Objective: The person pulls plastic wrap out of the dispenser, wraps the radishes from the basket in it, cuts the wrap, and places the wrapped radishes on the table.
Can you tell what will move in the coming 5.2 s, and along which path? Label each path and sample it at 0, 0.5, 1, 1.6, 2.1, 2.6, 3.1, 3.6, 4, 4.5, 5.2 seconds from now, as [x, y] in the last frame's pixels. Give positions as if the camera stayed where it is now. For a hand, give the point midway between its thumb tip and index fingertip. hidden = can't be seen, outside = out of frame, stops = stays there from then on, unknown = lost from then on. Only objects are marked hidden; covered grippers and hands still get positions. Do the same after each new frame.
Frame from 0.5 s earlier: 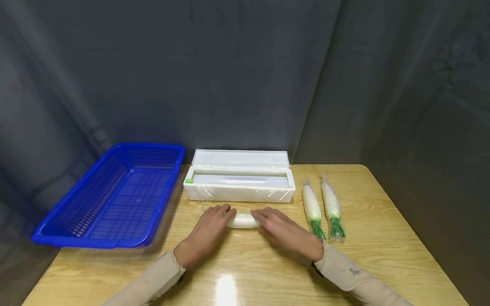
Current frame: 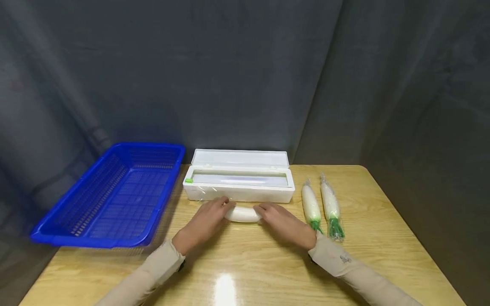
left hand: [232, 214] [225, 210] [228, 210] [202, 194] [200, 196] [199, 196] [200, 192] [192, 183] stops
right hand: [260, 218] [264, 211] [271, 212] [272, 211] [271, 212] [269, 214] [262, 216] [250, 201] [232, 188] [207, 180] [192, 183]

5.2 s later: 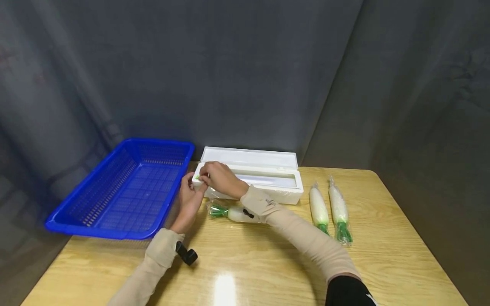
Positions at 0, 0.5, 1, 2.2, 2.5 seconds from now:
green slide cutter: [200, 178] [201, 177] [202, 176] [235, 181] hidden
right hand: [200, 180] [205, 181] [209, 181] [239, 186] unknown

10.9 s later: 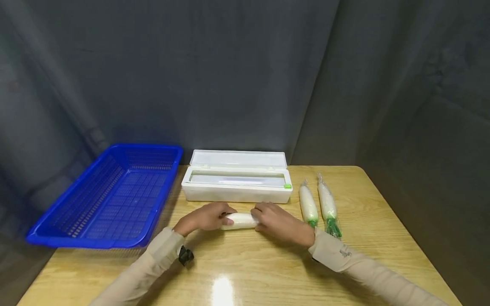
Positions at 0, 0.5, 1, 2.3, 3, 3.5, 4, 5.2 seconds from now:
white radish with green leaves: [237, 221] [240, 216] [238, 211] [236, 221] [235, 218] [235, 217] [236, 218] [250, 210]
clear plastic wrap sheet: [237, 221] [240, 216] [238, 211] [236, 221] [235, 218] [235, 217] [236, 218] [250, 210]
left hand: [233, 226] [235, 222] [231, 212] [215, 220] [215, 215] [213, 223] [217, 219] [244, 225]
right hand: [258, 227] [262, 222] [266, 215] [272, 224] [273, 220] [272, 221] [270, 219] [265, 197]

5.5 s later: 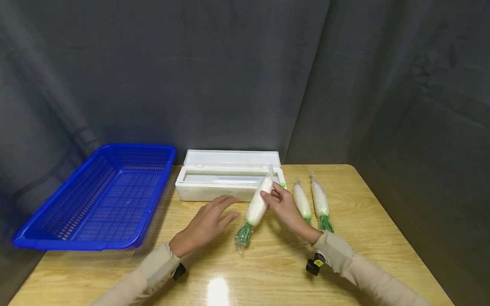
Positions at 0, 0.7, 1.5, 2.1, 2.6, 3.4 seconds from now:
white radish with green leaves: [256, 212] [287, 197] [340, 193] [343, 202] [338, 207] hidden
clear plastic wrap sheet: [256, 212] [287, 197] [340, 193] [343, 202] [338, 207] hidden
left hand: [241, 209] [220, 196] stops
right hand: [266, 188] [293, 174] [341, 171] [341, 181] [336, 188] unknown

